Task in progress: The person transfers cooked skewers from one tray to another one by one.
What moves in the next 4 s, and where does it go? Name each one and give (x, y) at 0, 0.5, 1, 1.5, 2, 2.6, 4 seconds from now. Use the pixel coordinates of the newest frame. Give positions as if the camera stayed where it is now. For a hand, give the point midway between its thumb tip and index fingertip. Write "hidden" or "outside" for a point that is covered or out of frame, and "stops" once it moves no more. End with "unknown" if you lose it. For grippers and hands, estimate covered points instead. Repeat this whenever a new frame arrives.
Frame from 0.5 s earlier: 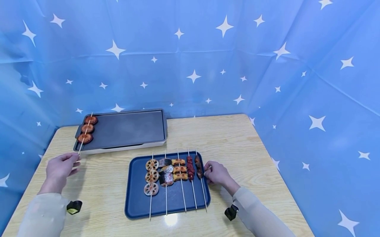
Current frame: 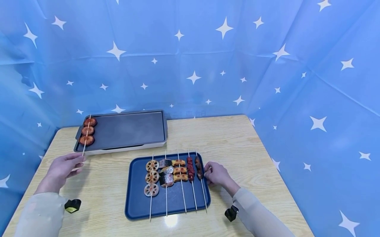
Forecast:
skewer of three round reddish-brown mushrooms: (88, 131) (88, 132) (88, 133) (88, 132) (92, 131) (106, 135) hidden
left hand: (89, 156) (89, 157) (90, 157) (93, 158) (100, 161) (112, 169) unknown

